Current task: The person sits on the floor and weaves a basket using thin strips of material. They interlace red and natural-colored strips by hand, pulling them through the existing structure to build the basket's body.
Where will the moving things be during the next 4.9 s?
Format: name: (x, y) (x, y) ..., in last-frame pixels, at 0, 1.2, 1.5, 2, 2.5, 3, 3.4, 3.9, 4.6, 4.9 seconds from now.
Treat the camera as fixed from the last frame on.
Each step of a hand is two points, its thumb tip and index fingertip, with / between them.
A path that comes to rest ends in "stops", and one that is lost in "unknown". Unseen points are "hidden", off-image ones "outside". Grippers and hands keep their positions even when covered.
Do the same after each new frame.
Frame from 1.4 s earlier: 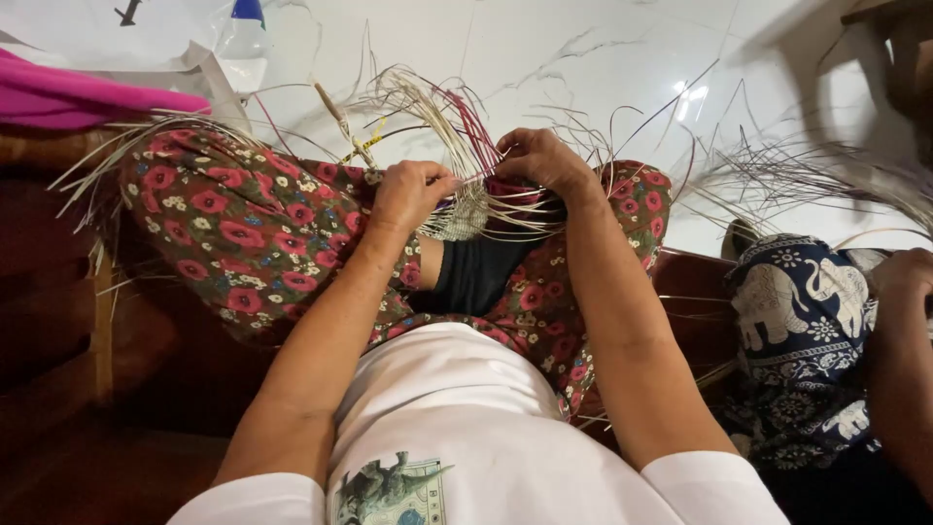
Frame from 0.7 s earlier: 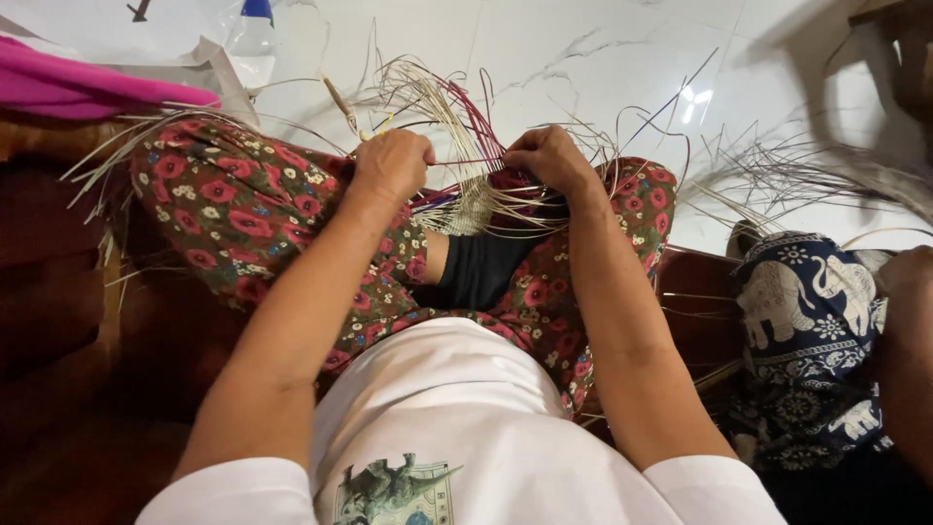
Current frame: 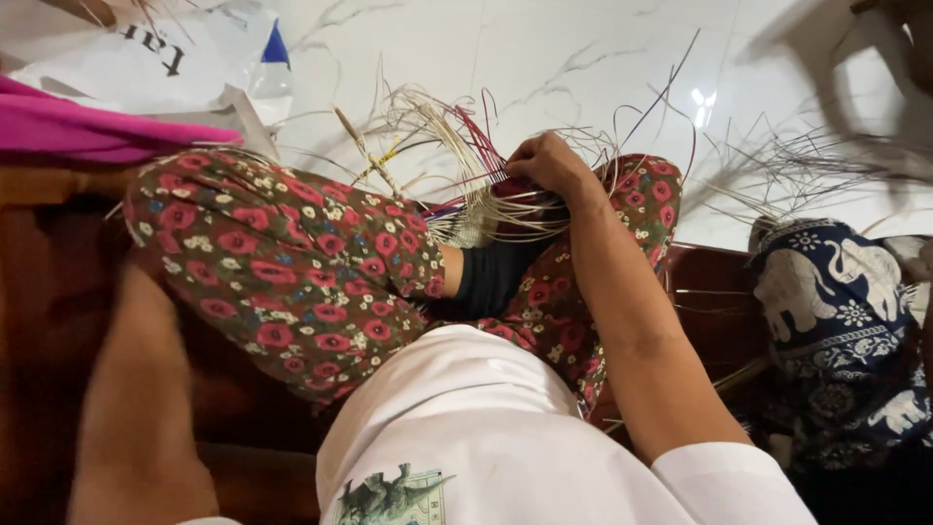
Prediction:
left hand: (178, 192)/(167, 191) (459, 194)/(462, 186) (461, 199)/(455, 183) (456, 197)/(458, 192) (457, 193)/(446, 187) (455, 192)/(456, 190) (459, 192)/(454, 187) (452, 185)/(443, 190) (449, 192)/(444, 192) (454, 195)/(447, 197)
right hand: (502, 173)/(504, 168) (460, 212)/(492, 157) (391, 119)/(401, 123) (489, 184)/(489, 184) (470, 186)/(475, 187) (461, 185)/(468, 182) (474, 189)/(473, 186) (465, 205)/(472, 200) (461, 191)/(466, 190) (463, 193)/(473, 188)

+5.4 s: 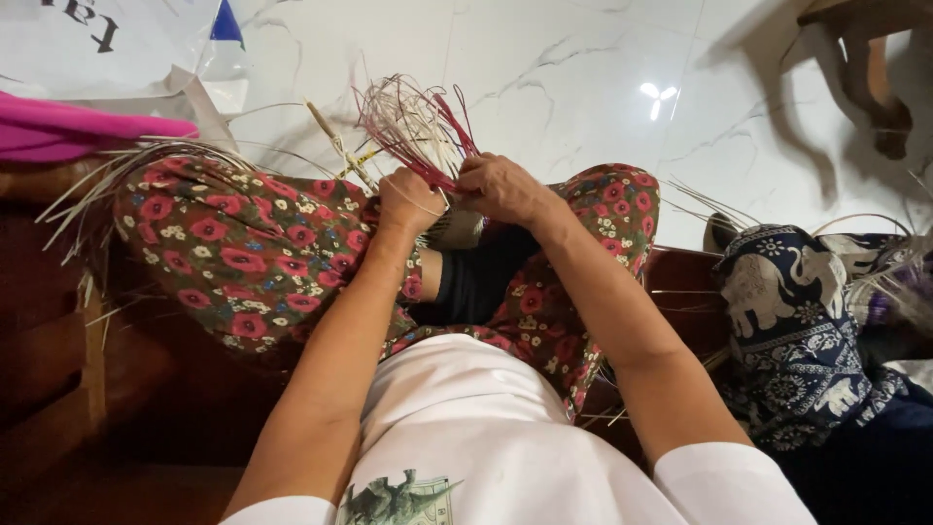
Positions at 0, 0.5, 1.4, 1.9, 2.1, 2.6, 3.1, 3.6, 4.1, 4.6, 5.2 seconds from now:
left hand: (435, 188)/(423, 194) (442, 190)/(432, 192) (444, 192)/(434, 190) (441, 184)/(431, 189) (439, 182)/(432, 189) (439, 188)/(434, 192) (440, 184)/(431, 185) (445, 189)/(438, 191) (443, 199)/(438, 200) (446, 185)/(435, 186) (447, 191)/(442, 194)
right hand: (454, 204)/(463, 198) (460, 185)/(465, 190) (449, 175)/(458, 170) (456, 195)/(464, 186) (457, 200)/(464, 197) (452, 186)/(459, 182) (453, 192)/(461, 186) (449, 167)/(452, 170) (462, 188)/(471, 188) (462, 199)/(471, 199) (462, 203)/(476, 198)

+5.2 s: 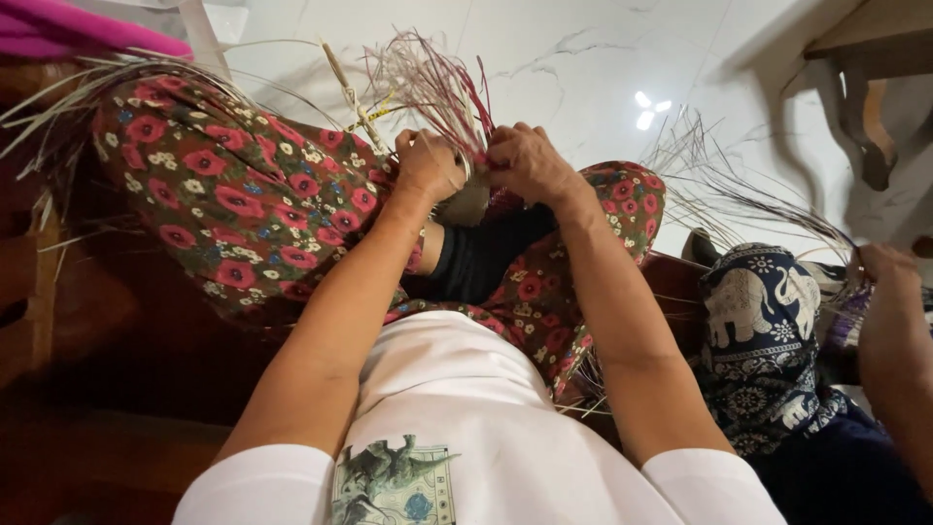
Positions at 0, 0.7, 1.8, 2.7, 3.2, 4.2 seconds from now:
right hand: (477, 179)/(491, 176) (480, 171)/(495, 169) (478, 155)/(483, 154) (484, 161)/(503, 159) (489, 159)/(505, 160) (483, 174)/(495, 169)

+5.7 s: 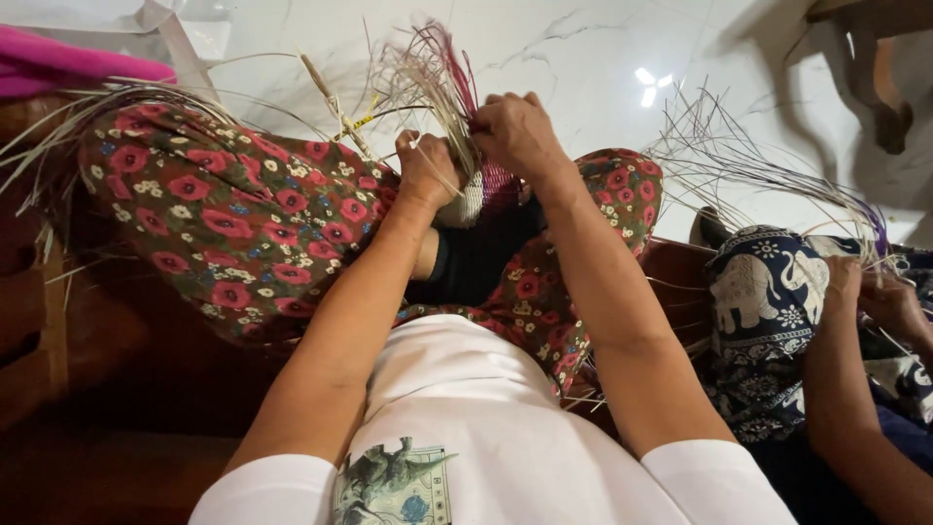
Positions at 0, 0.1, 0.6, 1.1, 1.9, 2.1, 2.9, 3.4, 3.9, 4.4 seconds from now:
left hand: (448, 166)/(446, 167) (446, 166)/(449, 166) (454, 172)/(446, 166) (452, 166)/(452, 167) (460, 153)/(453, 164) (459, 161)/(453, 169) (463, 160)/(457, 164) (455, 164)/(456, 166) (472, 159)/(460, 171) (459, 165)/(458, 167)
right hand: (478, 134)/(477, 137) (478, 150)/(479, 153) (479, 143)/(490, 140) (478, 141)/(485, 143) (488, 165)/(487, 166) (490, 157)/(497, 151) (490, 174)/(493, 162) (481, 147)/(492, 146) (491, 165)/(492, 160) (489, 161)/(489, 151)

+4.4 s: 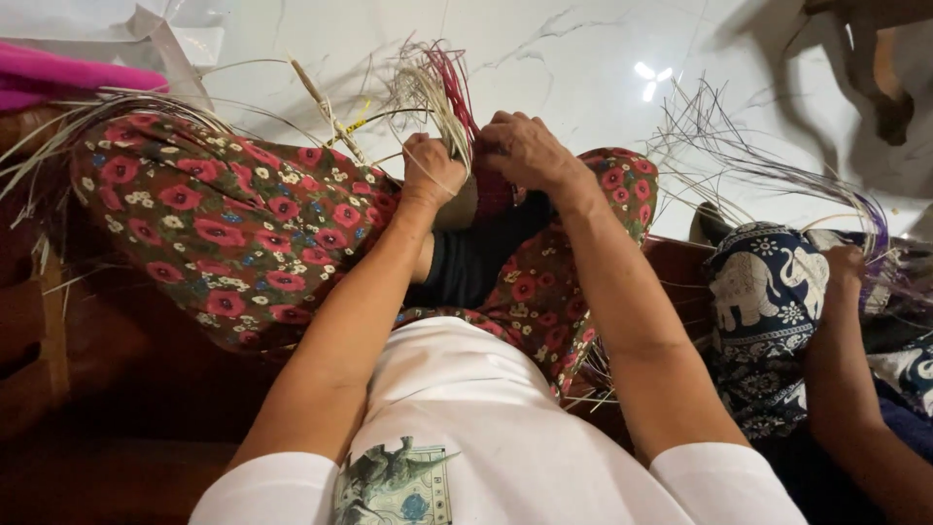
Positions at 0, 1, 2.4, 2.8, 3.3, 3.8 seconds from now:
left hand: (452, 165)/(450, 166) (477, 155)/(468, 154) (472, 156)/(470, 165) (467, 156)/(461, 155) (469, 153)/(465, 157) (474, 154)/(469, 165)
right hand: (480, 160)/(480, 151) (483, 134)/(490, 140) (487, 138)/(494, 132) stops

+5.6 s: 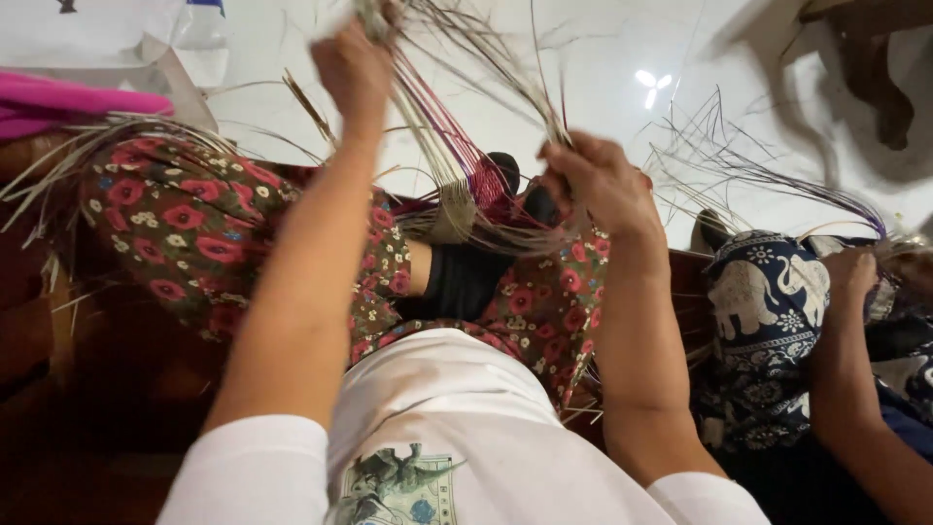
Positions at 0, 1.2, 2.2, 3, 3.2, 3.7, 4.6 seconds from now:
left hand: (366, 37)/(361, 38) (540, 255)/(530, 202) (522, 135)/(483, 162) (522, 146)/(503, 162) (615, 103)/(632, 107) (498, 132)/(467, 136) (518, 125)/(480, 151)

